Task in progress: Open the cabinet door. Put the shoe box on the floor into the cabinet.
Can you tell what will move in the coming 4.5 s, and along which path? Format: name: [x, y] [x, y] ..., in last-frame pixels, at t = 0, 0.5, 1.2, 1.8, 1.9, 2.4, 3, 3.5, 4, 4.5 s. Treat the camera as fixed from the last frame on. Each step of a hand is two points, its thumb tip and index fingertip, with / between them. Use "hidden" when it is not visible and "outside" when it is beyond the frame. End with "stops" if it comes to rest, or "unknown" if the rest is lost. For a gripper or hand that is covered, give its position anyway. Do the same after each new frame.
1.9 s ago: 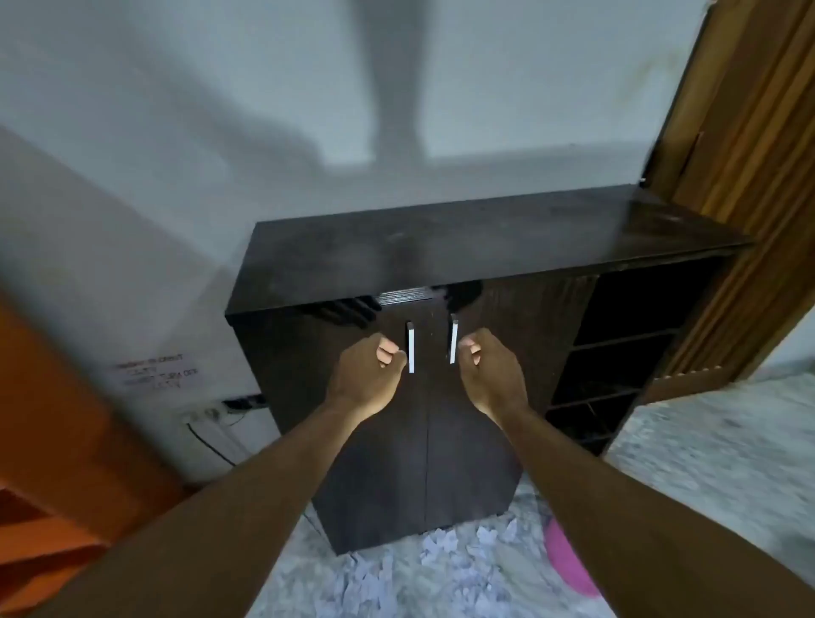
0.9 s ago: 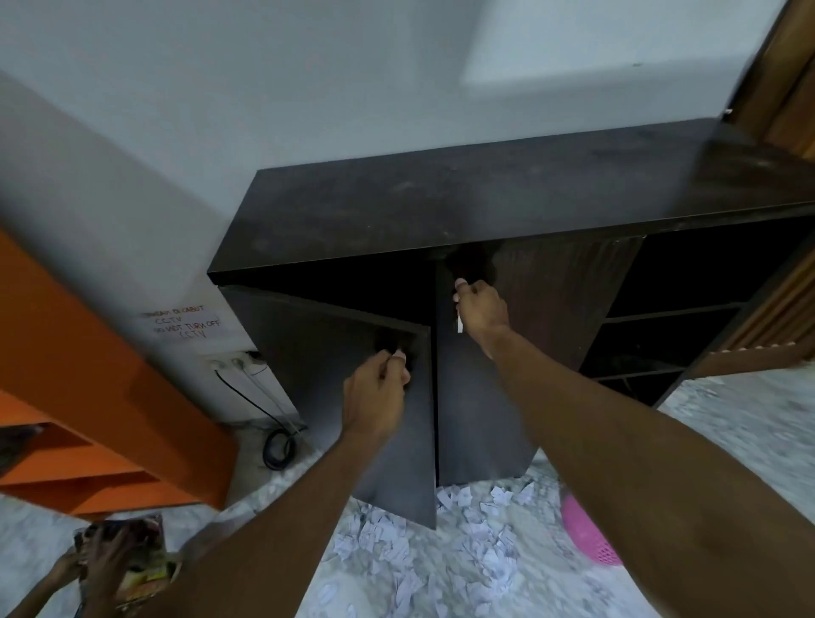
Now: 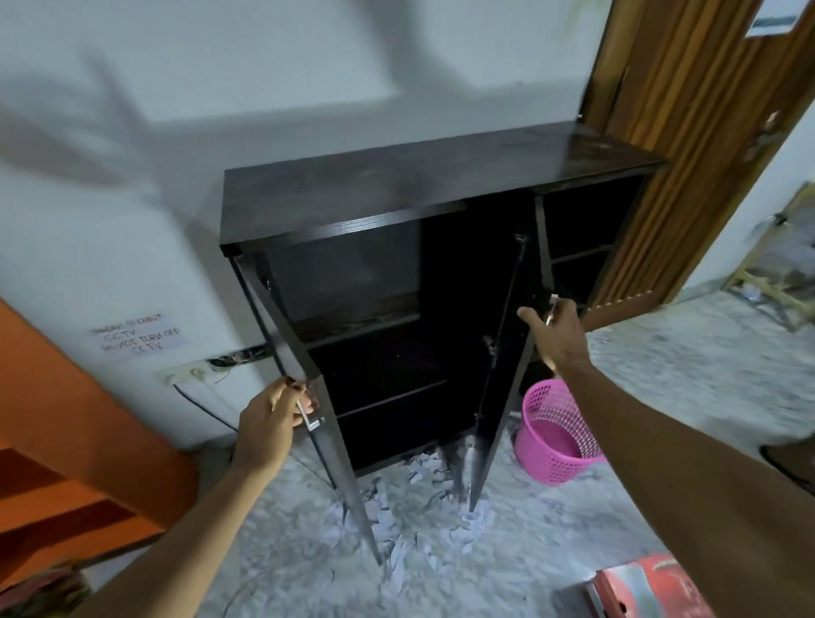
dark cabinet door: [312, 408] [290, 418] [250, 438] stops
dark cabinet door: [522, 357] [572, 353] [645, 388] stops
black Onitsuka Tiger shoe box: hidden hidden outside outside outside outside outside [469, 574] [422, 480] [383, 451]
left hand: [301, 380]/[310, 401] [224, 422]/[245, 411] [406, 394]/[405, 378] [539, 528]/[551, 529] [554, 564]/[568, 568] outside outside [475, 525]/[479, 513] [395, 468]/[391, 469] [357, 453]/[346, 456]
right hand: [524, 309]/[544, 312] [630, 320]/[632, 325] [641, 380]/[637, 374] outside/[659, 609] outside outside outside outside [464, 477]/[465, 472] [416, 436]/[418, 434]

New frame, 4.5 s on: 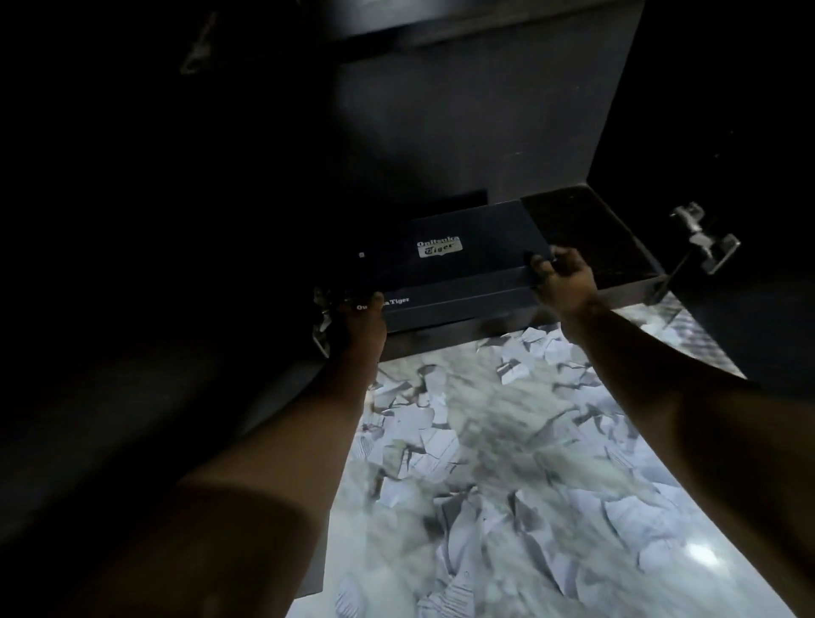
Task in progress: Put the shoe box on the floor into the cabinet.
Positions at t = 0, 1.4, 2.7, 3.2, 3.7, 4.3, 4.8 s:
black Onitsuka Tiger shoe box: [443, 265] hidden [447, 292] stops
brown shoe box with diamond logo: hidden hidden [732, 343] [452, 210] [416, 226] [447, 247] [447, 247]
left hand: [378, 289]/[356, 300] outside [562, 301]/[525, 286] [366, 219]/[342, 233] [361, 266]/[317, 281] outside outside

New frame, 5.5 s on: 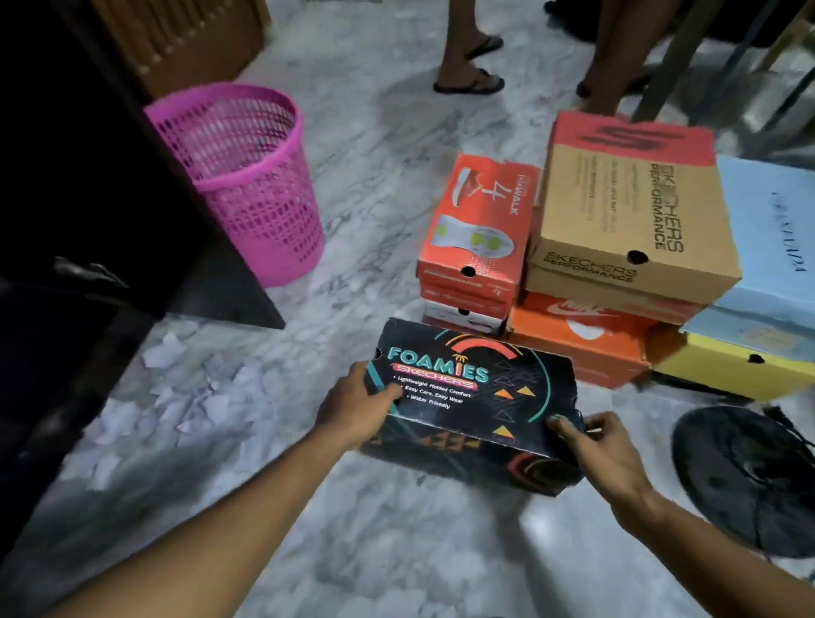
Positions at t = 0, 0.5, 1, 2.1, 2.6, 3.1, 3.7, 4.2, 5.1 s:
black patterned Foamies shoe box: [474, 401] [80, 383] outside outside stops
orange-red GoWalk 4 shoe box: [479, 227] [479, 227] [479, 227] [479, 227] [481, 213] [433, 256] [301, 433] [124, 388] [2, 334]
left hand: [399, 383]/[380, 365] outside outside [212, 303]/[208, 285] [449, 240]/[422, 247] [385, 283]/[379, 285] [221, 418]/[238, 410] [6, 415]/[58, 422] [10, 381]/[32, 385]
right hand: [551, 416]/[576, 431] [213, 373]/[235, 359] outside [268, 318]/[260, 315] [464, 246]/[498, 241] [454, 258]/[489, 272] [310, 368]/[340, 336] [124, 383]/[157, 368] [39, 326]/[51, 339]

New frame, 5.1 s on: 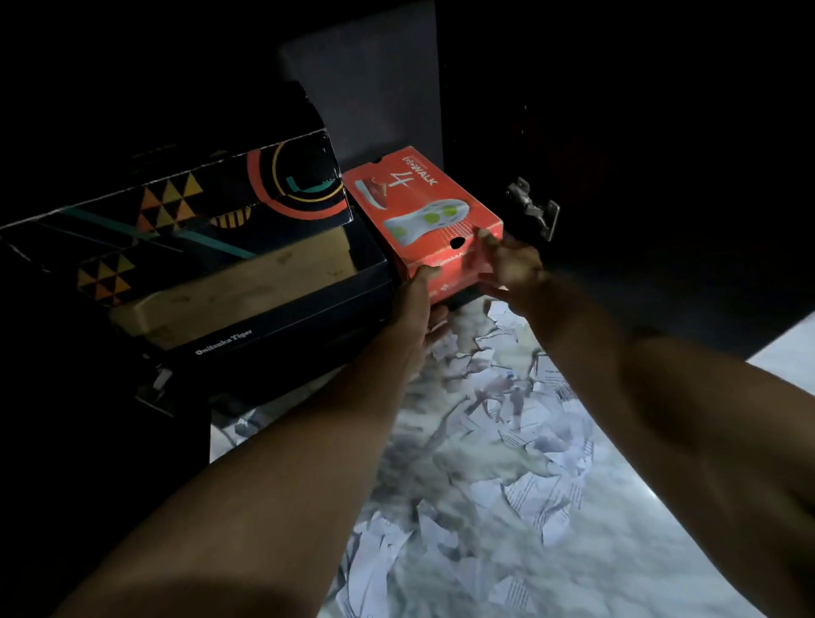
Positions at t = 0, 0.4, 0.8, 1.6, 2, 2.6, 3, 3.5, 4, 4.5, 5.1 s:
orange-red GoWalk 4 shoe box: [423, 217] [451, 265] stops
white Skechers Arch Fit shoe box: outside outside outside outside outside outside outside [642, 552] [503, 231] [406, 163] [397, 152]
left hand: [441, 271]/[443, 282] [493, 329]/[506, 329] [762, 440]/[792, 449] outside outside outside outside [662, 500]/[629, 492] [438, 172]/[446, 213] [394, 208]/[403, 238] [515, 273]/[529, 282]
right hand: [479, 234]/[472, 249] [541, 331]/[526, 328] outside outside outside outside outside outside [576, 315]/[563, 305] [447, 155]/[470, 205] [561, 261]/[552, 261]

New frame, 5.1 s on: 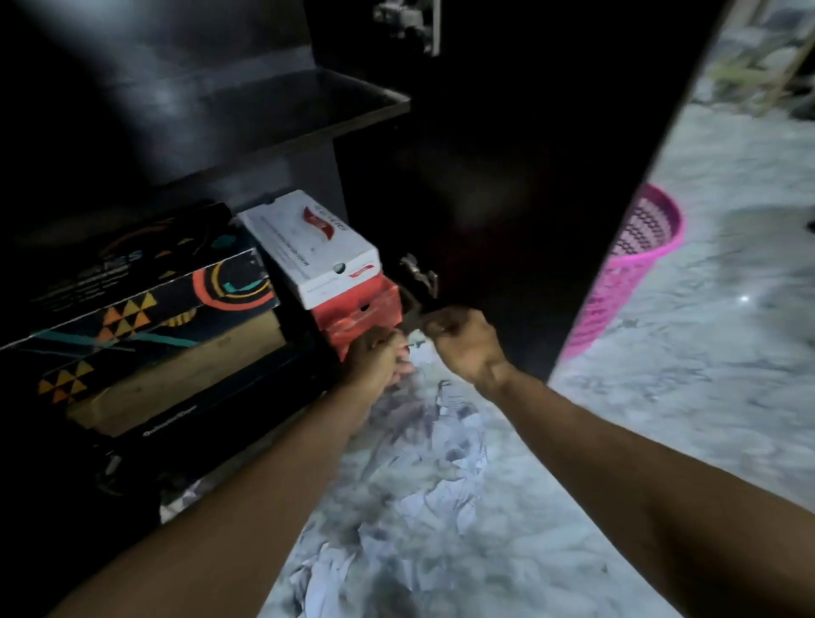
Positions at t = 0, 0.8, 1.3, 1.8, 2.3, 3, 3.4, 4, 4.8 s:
tan and red Skechers Performance shoe box: outside outside outside outside [402, 311] outside outside outside outside
left hand: [399, 336]/[407, 341] outside outside [723, 459]/[672, 447] [205, 247]/[272, 252] outside outside outside/[38, 201] outside
right hand: [424, 326]/[421, 325] outside outside outside [611, 233]/[537, 256] [71, 70]/[112, 47] [83, 30]/[116, 72] [144, 68]/[190, 81] outside

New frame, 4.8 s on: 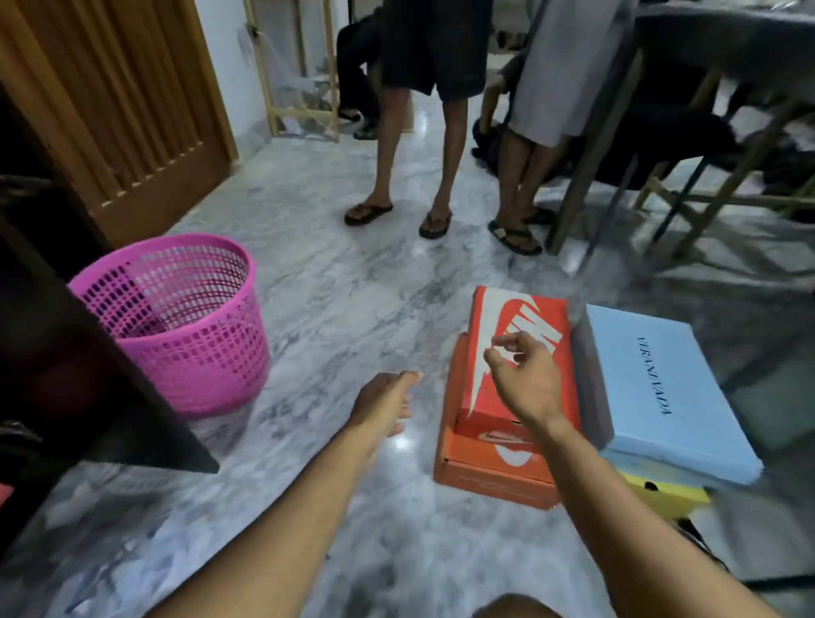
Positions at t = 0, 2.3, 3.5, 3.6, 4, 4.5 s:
red Nike shoe box: [520, 357] outside hidden hidden hidden hidden
right hand: [485, 351]/[488, 348] outside unknown

